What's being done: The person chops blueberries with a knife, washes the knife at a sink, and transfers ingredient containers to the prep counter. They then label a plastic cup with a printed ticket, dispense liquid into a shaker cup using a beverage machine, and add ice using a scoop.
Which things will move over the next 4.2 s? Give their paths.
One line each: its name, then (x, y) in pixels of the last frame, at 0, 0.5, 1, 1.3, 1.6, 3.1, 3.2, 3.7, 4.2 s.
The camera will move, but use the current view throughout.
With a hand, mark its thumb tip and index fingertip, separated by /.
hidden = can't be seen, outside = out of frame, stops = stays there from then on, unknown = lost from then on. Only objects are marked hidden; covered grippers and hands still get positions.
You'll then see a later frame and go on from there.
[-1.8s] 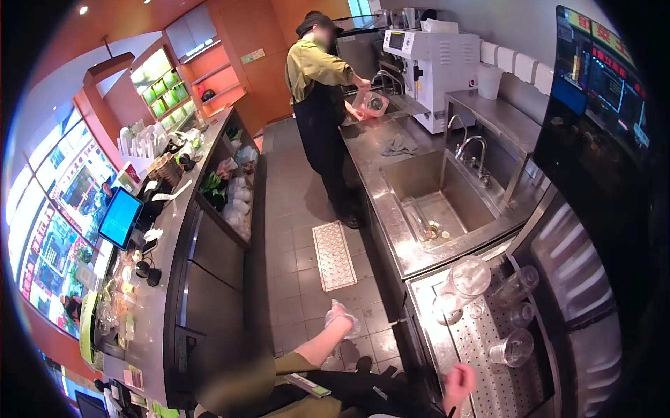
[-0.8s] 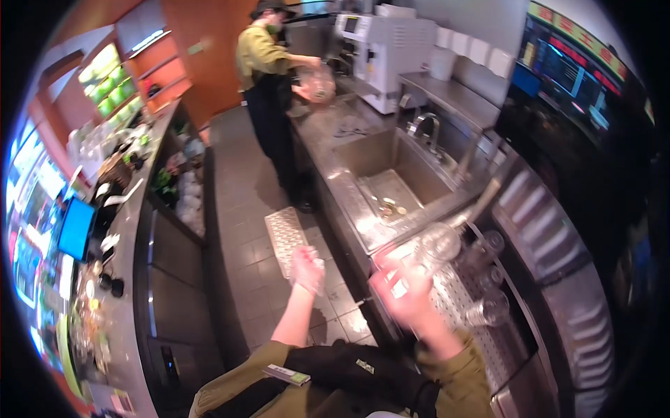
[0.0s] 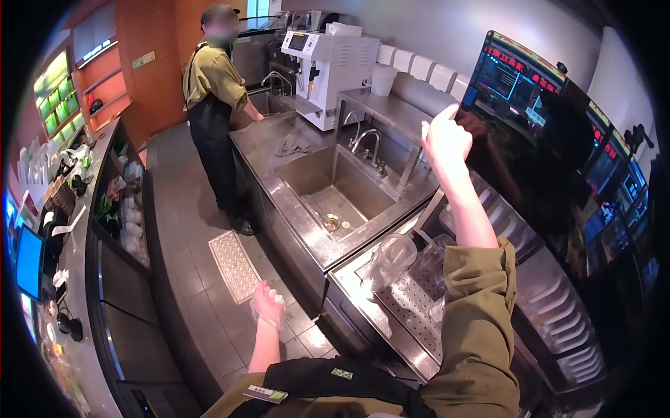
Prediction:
clear plastic shaker cup: (439, 310) (439, 310) (439, 310) (439, 310) (439, 310) outside outside outside (576, 415)
left hand: (261, 283)/(263, 283) (258, 286)/(258, 288) (256, 286)/(256, 288) (322, 278)/(317, 272) (372, 300)/(349, 269) outside outside unknown
right hand: (427, 122)/(459, 102) (430, 122)/(459, 104) (425, 143)/(443, 126) (447, 230)/(452, 214) (429, 312)/(432, 301) outside outside unknown

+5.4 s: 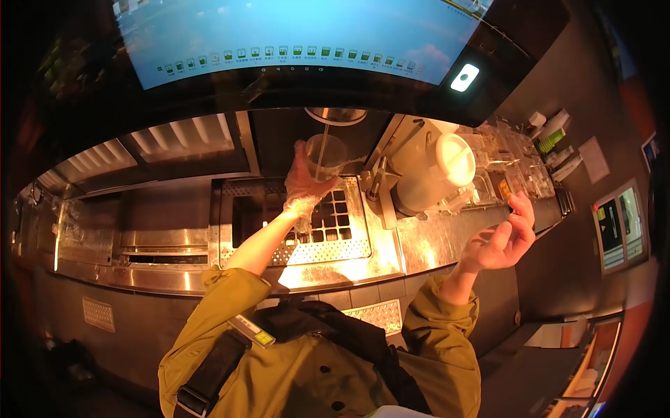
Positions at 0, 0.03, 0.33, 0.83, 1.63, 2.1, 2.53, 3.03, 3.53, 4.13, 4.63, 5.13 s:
steel ice bin lid: (167, 223) (167, 223) (167, 223) (167, 223) (167, 223) (167, 223) (169, 219) (182, 198) (212, 181) (212, 181) (212, 181) hidden
metal ice scoop: hidden hidden hidden hidden hidden hidden hidden hidden (158, 246) (175, 227) (157, 222) (219, 208)
left hand: (336, 178)/(297, 141) (336, 179)/(298, 142) (336, 178)/(296, 144) (337, 179)/(295, 146) (226, 236)/(222, 230) (195, 361)/(189, 359) (196, 388)/(193, 387) (224, 407)/(226, 409) (167, 366)/(172, 367) (191, 383)/(195, 382) (152, 359)/(154, 359) (151, 232)/(145, 219)
right hand: (505, 221)/(514, 214) (502, 221)/(511, 214) (482, 226)/(490, 218) (463, 228)/(470, 221) (359, 239)/(362, 232) (209, 297)/(208, 286) (156, 258)/(158, 256) (170, 236)/(169, 227) (163, 255)/(166, 254) (177, 228)/(181, 224) (169, 224)/(171, 226) (241, 218)/(243, 229)

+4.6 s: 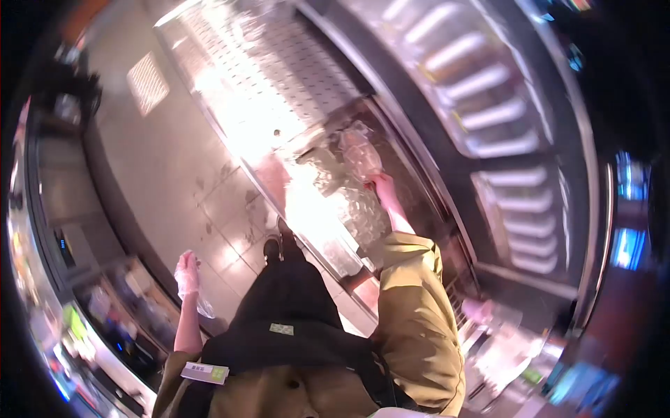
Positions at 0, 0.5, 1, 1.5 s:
clear plastic shaker cup: (479, 312) (479, 312) (499, 309) (498, 305)
metal ice scoop: (359, 154) (474, 310) (513, 353) (516, 355)
left hand: (190, 255)/(191, 252) (430, 268)/(437, 244) (493, 344)/(518, 315) (498, 335)/(520, 315)
right hand: (371, 177)/(368, 178) (473, 331)/(466, 337) (515, 367)/(508, 372) (520, 366)/(511, 370)

